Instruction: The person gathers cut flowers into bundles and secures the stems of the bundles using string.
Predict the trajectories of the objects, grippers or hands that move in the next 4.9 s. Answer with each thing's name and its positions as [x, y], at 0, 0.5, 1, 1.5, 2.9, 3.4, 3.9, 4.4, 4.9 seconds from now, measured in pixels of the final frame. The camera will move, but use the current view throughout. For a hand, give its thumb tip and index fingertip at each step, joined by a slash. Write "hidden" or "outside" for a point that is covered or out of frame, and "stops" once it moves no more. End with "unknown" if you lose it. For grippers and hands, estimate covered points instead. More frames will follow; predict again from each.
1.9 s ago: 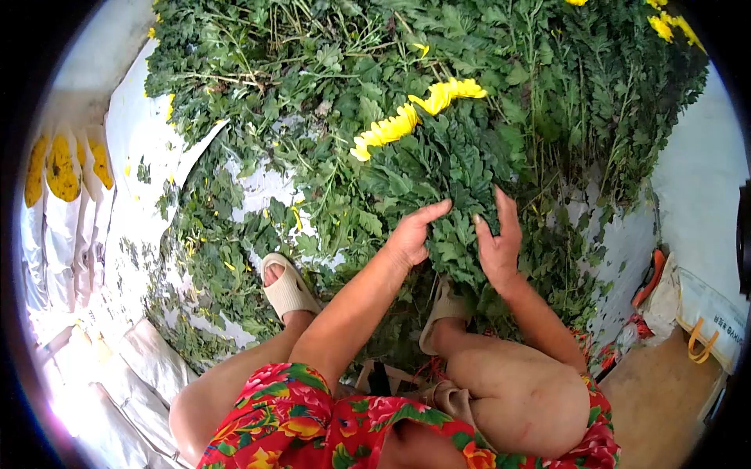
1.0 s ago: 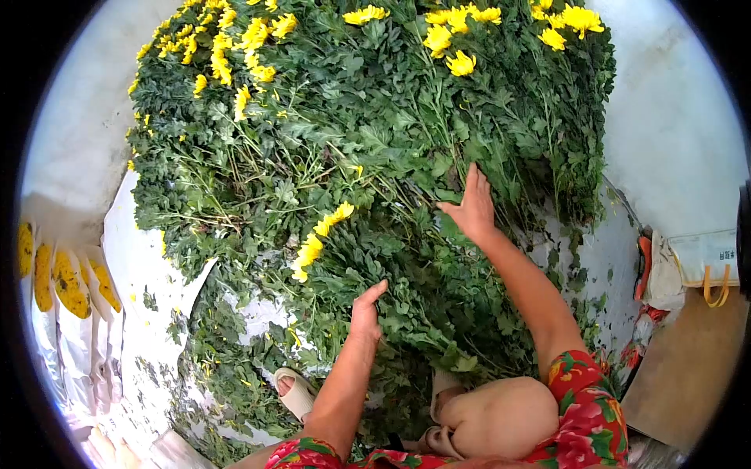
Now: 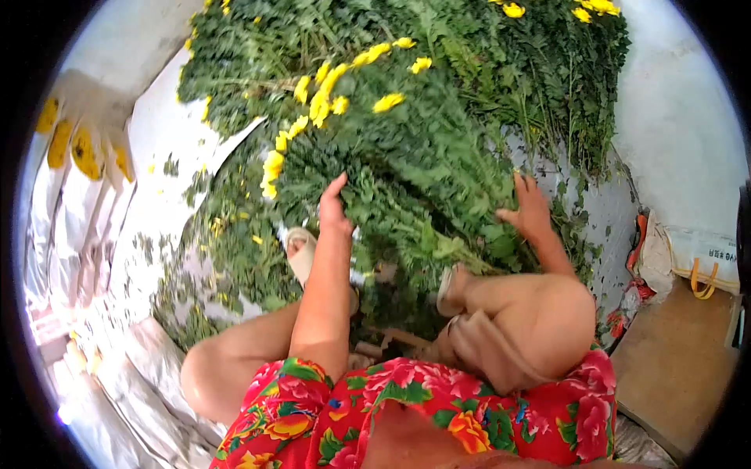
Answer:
yellow chrysanthemum bouquet: [346, 193] [324, 205] [343, 175] [324, 172] [318, 190] [314, 178] [304, 167] [315, 180] [314, 180]
loose bunch of yellow chrysanthemums: [428, 147] [422, 122] stops
left hand: [343, 174]/[353, 171] [311, 199]/[321, 189] [330, 166]/[340, 163] [314, 162]/[327, 161] [302, 181]/[308, 179] [301, 171]/[310, 170] [304, 171]/[313, 166] [300, 176]/[307, 176] [301, 179]/[307, 176]
right hand: [504, 208]/[519, 176] [476, 143]/[476, 128] [479, 121]/[492, 109] [404, 129]/[413, 106] [438, 141]/[452, 128] [373, 133]/[379, 114] [313, 184]/[310, 170] [405, 107]/[409, 79] [394, 118]/[398, 98]

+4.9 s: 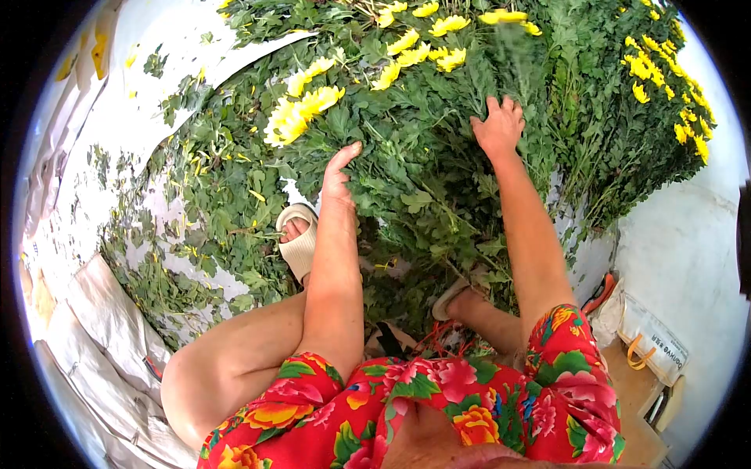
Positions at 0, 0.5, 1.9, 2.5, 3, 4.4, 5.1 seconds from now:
yellow chrysanthemum bouquet: [370, 155] [371, 156] [374, 146] [295, 125] [329, 145] [341, 154] [337, 153]
left hand: [354, 148]/[360, 144] [355, 146]/[361, 142] [364, 146]/[377, 136] [315, 143]/[325, 124] [318, 135]/[330, 119] [304, 144]/[328, 121] [306, 142]/[327, 125]
right hand: [481, 117]/[496, 98] [528, 110]/[543, 111] [471, 86]/[469, 42] [320, 130]/[324, 82] [351, 124]/[369, 88] [542, 93]/[555, 92] [463, 100]/[471, 88]

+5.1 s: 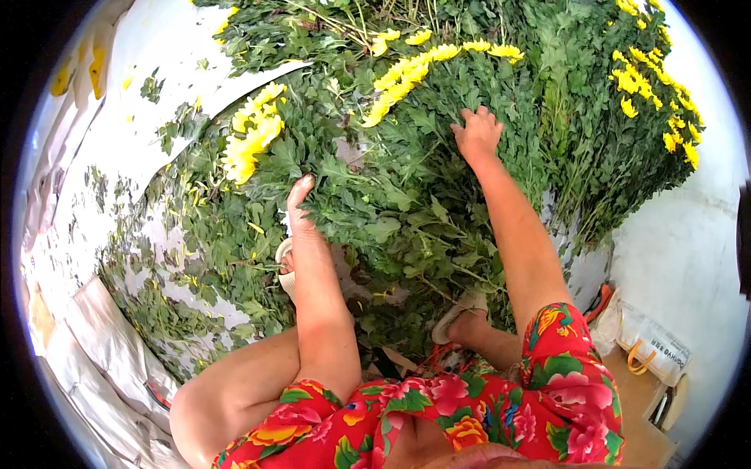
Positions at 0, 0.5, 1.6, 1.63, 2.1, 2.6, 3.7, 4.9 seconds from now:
yellow chrysanthemum bouquet: [334, 188] [343, 190] [504, 385] [520, 400] hidden hidden [489, 434] [510, 375]
loose bunch of yellow chrysanthemums: [458, 123] [500, 138] hidden hidden hidden hidden hidden hidden
left hand: [304, 179]/[324, 159] [317, 181]/[339, 157] [497, 405]/[541, 316] [504, 421]/[554, 340] unknown
right hand: [455, 129]/[463, 116] [498, 153]/[515, 139] [542, 424]/[635, 445] [546, 427]/[630, 447] unknown

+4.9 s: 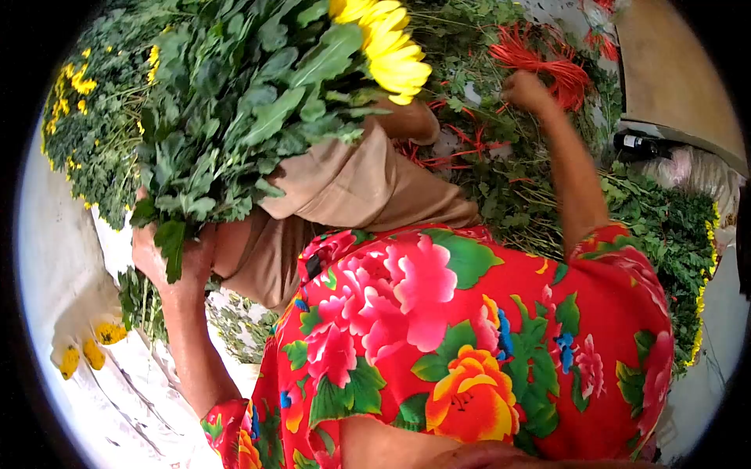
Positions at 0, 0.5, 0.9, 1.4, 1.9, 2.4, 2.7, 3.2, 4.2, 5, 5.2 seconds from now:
yellow chrysanthemum bouquet: [241, 129] [233, 131] [245, 126] [234, 119] [143, 134] [151, 156] [221, 149] [167, 176] [215, 239] [225, 280] [213, 277]
piece of red string: hidden hidden hidden [525, 81] [504, 55] [370, 64] [142, 219] [106, 208] [228, 236] [197, 205] [177, 198]
left hand: [209, 210]/[151, 183] [200, 221]/[150, 186] [204, 218]/[148, 187] [198, 224]/[145, 192] [165, 238]/[150, 225] [166, 260]/[158, 233] [207, 261]/[208, 244] [209, 199]/[171, 165] [155, 226]/[152, 220] [185, 222]/[192, 212] [198, 223]/[197, 217]
right hand: [504, 93]/[507, 92] [498, 120]/[506, 119] [505, 102]/[518, 110] [524, 84]/[532, 85] [522, 33]/[524, 31] outside [283, 140]/[263, 128] [201, 280]/[197, 286] [173, 177]/[174, 184] [157, 170]/[148, 169] [155, 174]/[150, 169]

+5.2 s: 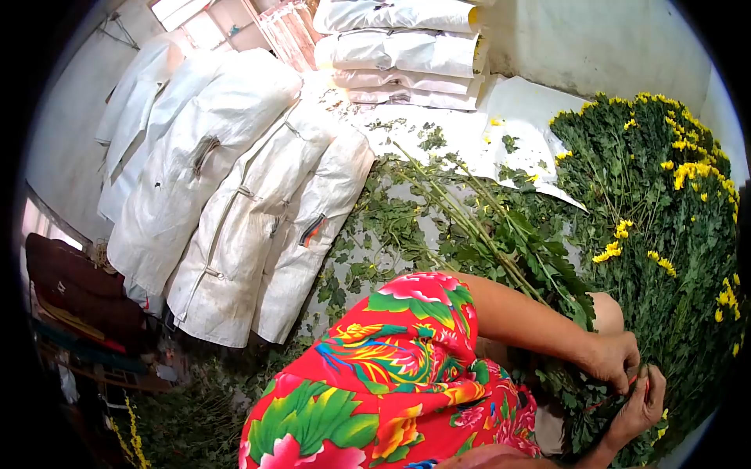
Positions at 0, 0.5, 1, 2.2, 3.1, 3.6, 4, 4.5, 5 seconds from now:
yellow chrysanthemum bouquet: [569, 328] [571, 343] [567, 332] [564, 322] [575, 350] [584, 352] [574, 326] [566, 319] [570, 315]
piece of red string: [631, 380] [633, 363] hidden [616, 391] [619, 374] [623, 385] [635, 375] hidden hidden
left hand: [619, 391]/[618, 385] [617, 387]/[622, 377] [607, 397]/[613, 387] [609, 369]/[617, 358] [640, 351]/[632, 359] [635, 373]/[626, 375] [622, 387]/[626, 375] [613, 382]/[618, 372] [621, 392]/[625, 381]
right hand: [646, 376]/[649, 369] [635, 393]/[631, 398] [628, 390]/[630, 382] [607, 411]/[614, 400] [606, 405]/[604, 405] [626, 403]/[629, 394] [642, 379]/[642, 372] [616, 390]/[623, 378] [632, 374]/[634, 364]

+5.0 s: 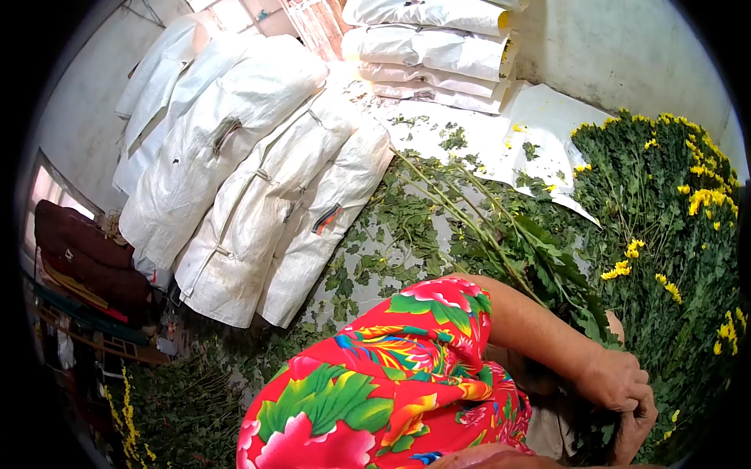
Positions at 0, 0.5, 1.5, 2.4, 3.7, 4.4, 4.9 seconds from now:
yellow chrysanthemum bouquet: [575, 328] [578, 332] [577, 330] [611, 379] hidden outside hidden
left hand: [615, 409]/[621, 400] [618, 398]/[621, 387] [618, 393]/[626, 382] [586, 406]/[593, 406] unknown

